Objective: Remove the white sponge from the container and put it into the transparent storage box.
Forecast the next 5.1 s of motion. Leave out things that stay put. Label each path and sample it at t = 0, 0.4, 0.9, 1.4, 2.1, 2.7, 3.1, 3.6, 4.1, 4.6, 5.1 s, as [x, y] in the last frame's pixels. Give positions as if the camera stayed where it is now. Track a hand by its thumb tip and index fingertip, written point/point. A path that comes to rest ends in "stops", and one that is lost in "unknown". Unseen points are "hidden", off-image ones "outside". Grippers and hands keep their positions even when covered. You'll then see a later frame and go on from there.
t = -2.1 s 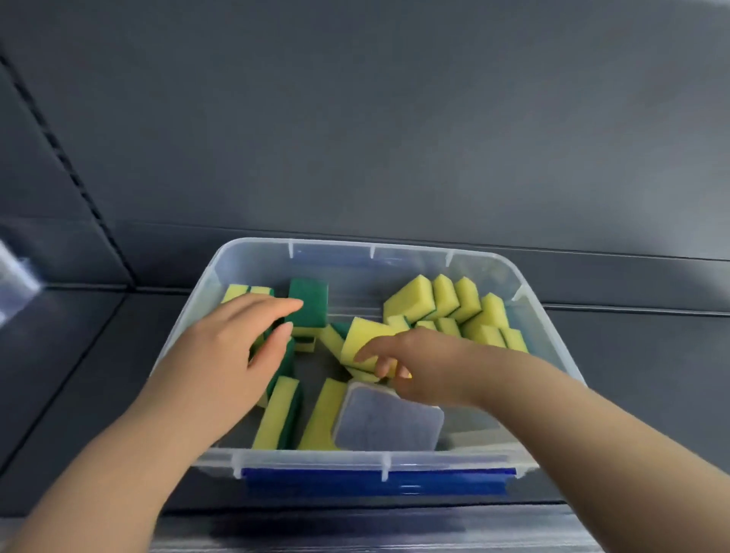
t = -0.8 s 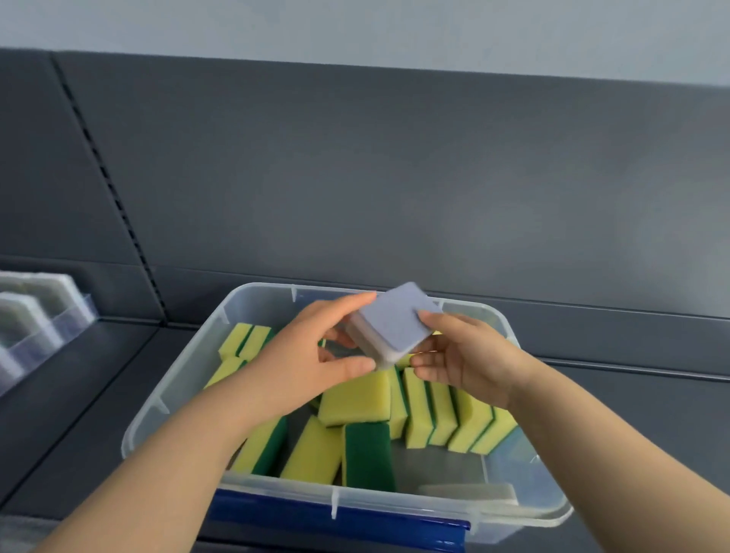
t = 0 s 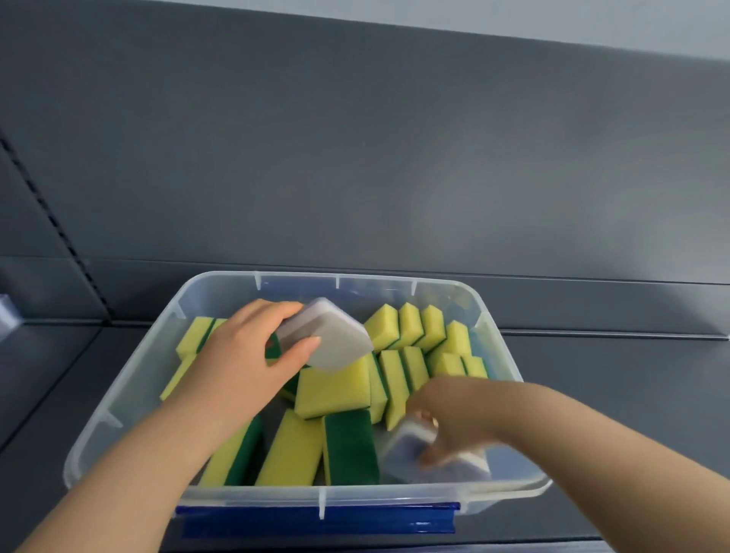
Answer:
white sponge with gray pad: [326, 334] [317, 353] [333, 332] [341, 319] [167, 337] hidden hidden outside outside outside outside
white sponge with gray pad: [431, 454] [398, 333] [402, 293] [385, 302] [309, 285] outside outside outside outside outside outside
left hand: [312, 339]/[305, 306] [300, 317]/[301, 295] [302, 293]/[306, 275] [308, 283]/[318, 265] [154, 294]/[167, 262] unknown
right hand: [418, 457]/[402, 421] [413, 321]/[411, 310] [435, 298]/[429, 278] [401, 318]/[418, 307] [322, 249]/[322, 231] unknown

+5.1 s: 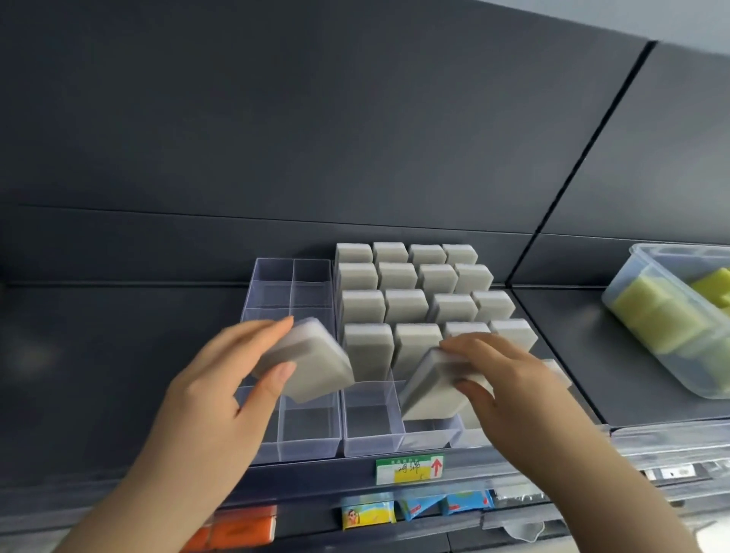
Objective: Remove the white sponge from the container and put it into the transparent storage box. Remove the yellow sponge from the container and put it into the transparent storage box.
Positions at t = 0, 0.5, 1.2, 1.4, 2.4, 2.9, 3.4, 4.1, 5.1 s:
white sponge with gray pad: [308, 360] [323, 373] [376, 383] [381, 396] stops
white sponge with gray pad: [439, 384] [424, 399] [425, 402] [424, 402] [433, 389] stops
left hand: [288, 372]/[299, 319] [302, 382]/[312, 331] [368, 379]/[384, 339] [380, 389]/[393, 352] outside outside outside outside [715, 319]/[701, 312]
right hand: [460, 385]/[439, 349] [433, 387]/[409, 361] [440, 391]/[411, 366] [440, 391]/[411, 366] outside outside outside outside outside

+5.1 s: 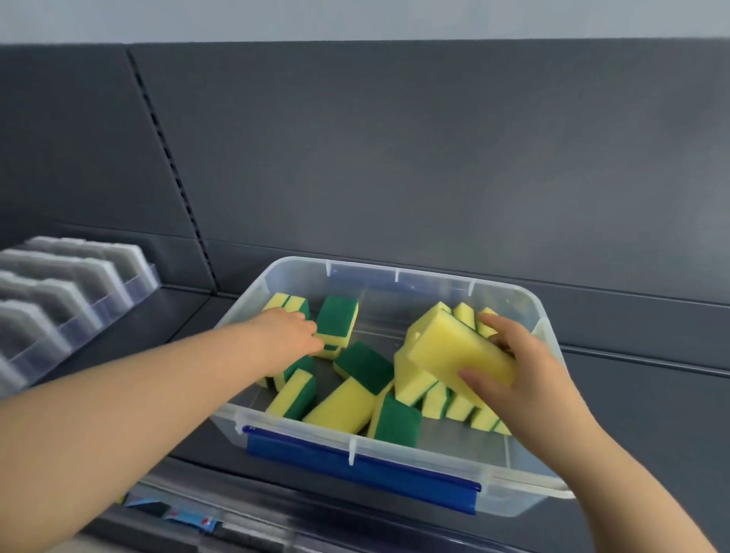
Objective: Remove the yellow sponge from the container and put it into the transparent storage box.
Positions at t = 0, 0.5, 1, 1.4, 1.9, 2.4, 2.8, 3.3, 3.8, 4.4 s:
yellow sponge with green pad: [460, 356] [429, 333] [121, 346] outside outside outside outside outside stops
yellow sponge with green pad: [292, 363] [320, 324] [22, 376] outside outside outside outside outside outside outside
left hand: [279, 349]/[316, 344] [316, 331]/[298, 299] outside outside outside outside outside outside outside outside
right hand: [457, 368]/[474, 307] [428, 342]/[459, 295] [129, 374]/[161, 317] outside outside outside outside outside/[8, 216] outside outside

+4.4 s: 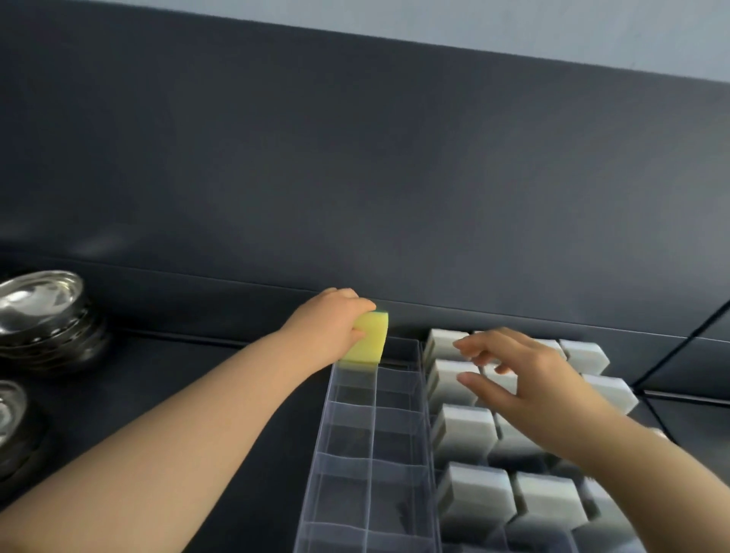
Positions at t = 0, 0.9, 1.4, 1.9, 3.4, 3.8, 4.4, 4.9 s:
yellow sponge with green pad: [365, 337] [357, 360] [367, 359] stops
left hand: [364, 325]/[375, 296] [338, 362]/[351, 348] [394, 315]/[402, 278] [405, 389]/[420, 340] outside outside outside outside
right hand: [458, 376]/[450, 349] [400, 369]/[391, 350] [449, 331]/[439, 290] [467, 378]/[461, 337] outside outside outside outside

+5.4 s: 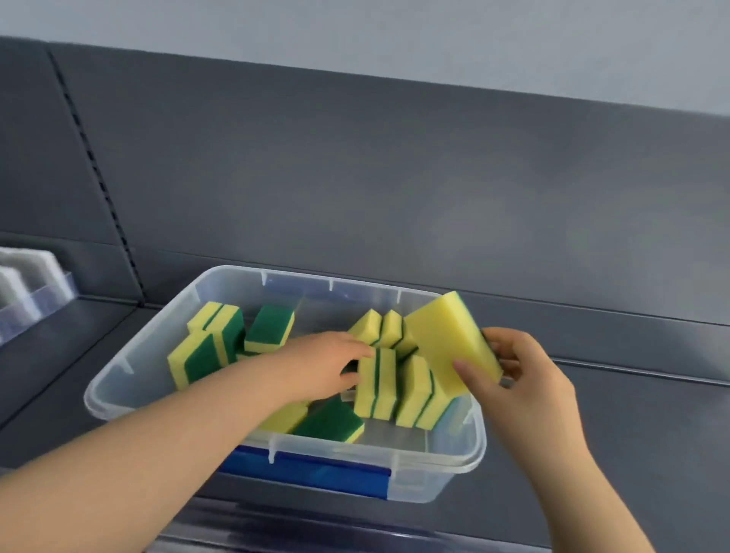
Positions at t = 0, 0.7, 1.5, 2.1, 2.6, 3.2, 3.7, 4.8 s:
yellow sponge with green pad: [453, 343] [432, 346] [257, 321] outside outside outside outside outside
yellow sponge with green pad: [366, 384] [368, 403] [91, 335] outside outside outside outside outside
left hand: [366, 371]/[379, 346] [372, 413]/[375, 373] [88, 365]/[82, 303] unknown
right hand: [454, 362]/[474, 335] [440, 374]/[455, 336] [258, 318]/[270, 275] outside outside outside outside outside

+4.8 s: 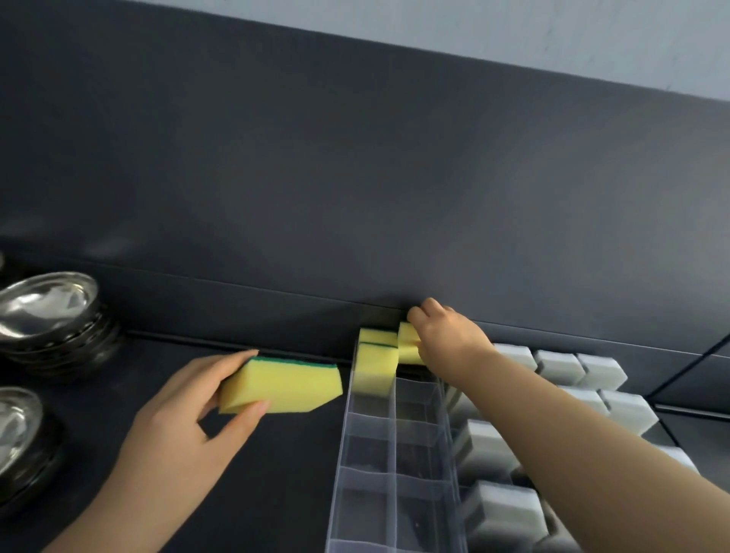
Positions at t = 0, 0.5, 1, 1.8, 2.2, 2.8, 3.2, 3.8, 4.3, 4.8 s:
yellow sponge with green pad: [281, 385] [290, 402] [348, 367] [424, 355] [422, 359] [416, 374] [415, 378] [415, 378] [415, 378] hidden
left hand: [262, 413]/[262, 355] [272, 437]/[276, 373] [341, 382]/[346, 326] [431, 347]/[438, 315] [428, 351]/[426, 324] [404, 346]/[418, 335] [463, 303]/[467, 269] outside/[420, 537] outside unknown
right hand: [436, 337]/[418, 324] [440, 350]/[419, 326] [442, 305]/[442, 289] [478, 348]/[464, 327] [446, 348]/[431, 330] [438, 351]/[425, 338] [527, 306]/[518, 271] outside/[562, 512] outside unknown

